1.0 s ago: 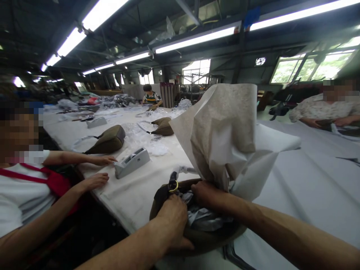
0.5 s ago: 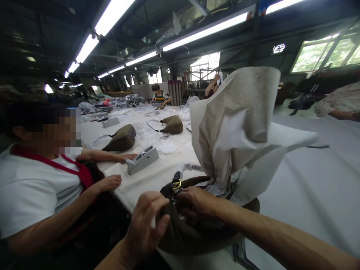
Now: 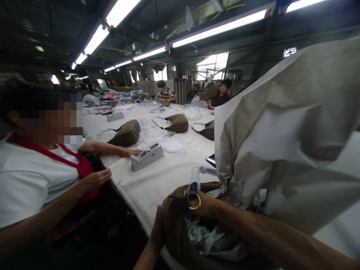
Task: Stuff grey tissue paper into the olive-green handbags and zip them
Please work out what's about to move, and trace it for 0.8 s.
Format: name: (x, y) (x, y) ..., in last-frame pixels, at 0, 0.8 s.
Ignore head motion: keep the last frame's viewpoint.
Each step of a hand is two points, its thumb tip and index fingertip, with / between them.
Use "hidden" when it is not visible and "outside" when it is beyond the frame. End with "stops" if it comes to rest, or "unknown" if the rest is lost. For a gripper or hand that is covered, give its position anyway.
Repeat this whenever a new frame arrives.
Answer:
olive-green handbag: (202, 240) (210, 225)
grey tissue paper: (276, 154) (264, 155)
left hand: (161, 202)/(177, 193) (212, 262)/(196, 241)
right hand: (182, 204)/(176, 210) (207, 199)/(205, 201)

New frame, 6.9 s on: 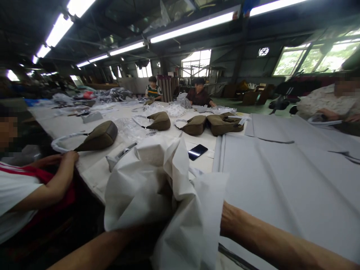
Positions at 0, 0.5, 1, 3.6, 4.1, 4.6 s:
olive-green handbag: hidden (152, 234) (152, 239) (153, 232) (159, 228) (159, 225)
grey tissue paper: hidden (161, 200) (177, 199) (170, 193) (175, 194) (180, 196)

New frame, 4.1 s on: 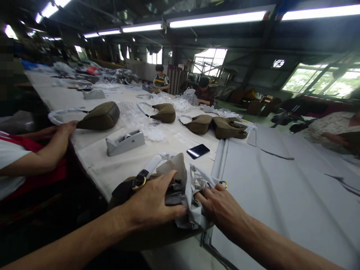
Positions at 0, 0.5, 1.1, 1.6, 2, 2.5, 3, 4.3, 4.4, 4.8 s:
olive-green handbag: (160, 225) (161, 222) (163, 219) (166, 219) (165, 216) (166, 219) (167, 217) (165, 198) (161, 206) (169, 215)
grey tissue paper: (180, 191) (187, 195) (182, 215) (174, 202) (187, 197) (189, 196) (185, 198) (182, 199) (179, 195) (182, 201)
left hand: (183, 208)/(182, 175) (192, 213)/(194, 184) (198, 196)/(199, 204) (199, 203)/(199, 199) (198, 209)/(194, 193) (198, 207)/(199, 192) (200, 208)/(200, 189) unknown
right hand: (203, 201)/(199, 203) (212, 192)/(207, 189) (200, 182)/(201, 190) (201, 181)/(205, 188) (215, 214)/(215, 215) (219, 212)/(215, 207) (219, 228)/(215, 223) (210, 221)/(202, 212) (206, 220)/(205, 216) (204, 223)/(208, 214)

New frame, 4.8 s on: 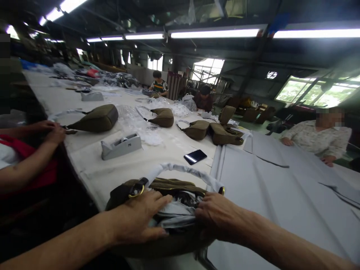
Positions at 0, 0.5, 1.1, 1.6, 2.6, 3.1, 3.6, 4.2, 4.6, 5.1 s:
olive-green handbag: (163, 225) (168, 225) (174, 221) (167, 212) (167, 216) (167, 220) (168, 215) (166, 217) stops
grey tissue paper: (177, 210) (168, 212) (167, 194) (163, 206) (159, 205) (154, 195) (178, 191) (152, 196) (163, 193) (167, 203)
left hand: (160, 232)/(171, 198) (154, 197)/(155, 197) (145, 228)/(153, 207) (114, 175)/(132, 171) (129, 189)/(137, 171) (133, 179)/(136, 173) (129, 180)/(135, 169) (134, 176)/(134, 175) (136, 178)/(133, 175) (169, 204)/(167, 198)
right hand: (199, 234)/(204, 224) (200, 229)/(203, 225) (175, 208)/(191, 203) (138, 199)/(136, 183) (163, 188)/(162, 184) (172, 207)/(167, 206) (137, 197)/(139, 192) (156, 198)/(163, 201) (146, 216)/(152, 206) (176, 206)/(179, 202)

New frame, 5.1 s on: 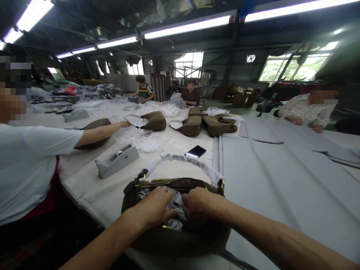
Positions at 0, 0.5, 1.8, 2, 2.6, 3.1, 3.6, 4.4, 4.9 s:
olive-green handbag: (177, 223) (177, 222) (180, 225) (184, 222) (180, 220) (183, 216) (181, 212) (178, 212) (175, 217)
grey tissue paper: (175, 208) (176, 212) (174, 209) (170, 207) (173, 202) (179, 193) (184, 188) (182, 186) (181, 193)
left hand: (177, 208)/(174, 202) (163, 212)/(166, 195) (147, 219)/(146, 218) (140, 222)/(144, 218) (134, 187)/(133, 184) (123, 192)/(132, 175) (122, 198)/(128, 186) (123, 193)/(131, 177) unknown
right hand: (185, 208)/(187, 204) (184, 218)/(186, 207) (199, 199)/(196, 201) (200, 195)/(196, 197) (148, 208)/(135, 197) (141, 192)/(134, 186) (149, 194)/(146, 188) (147, 213)/(153, 191) (143, 217)/(149, 197)

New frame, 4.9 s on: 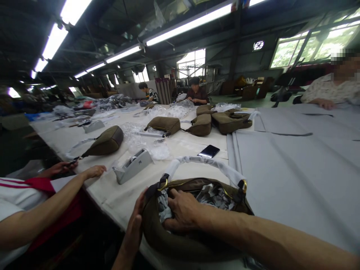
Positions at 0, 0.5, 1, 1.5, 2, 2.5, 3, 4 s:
olive-green handbag: (197, 225) (200, 224) (202, 222) (202, 220) (202, 222) (204, 220) (182, 187) (200, 221)
grey tissue paper: (202, 201) (209, 203) (209, 203) (209, 203) (209, 203) (209, 203) (198, 168) (233, 245)

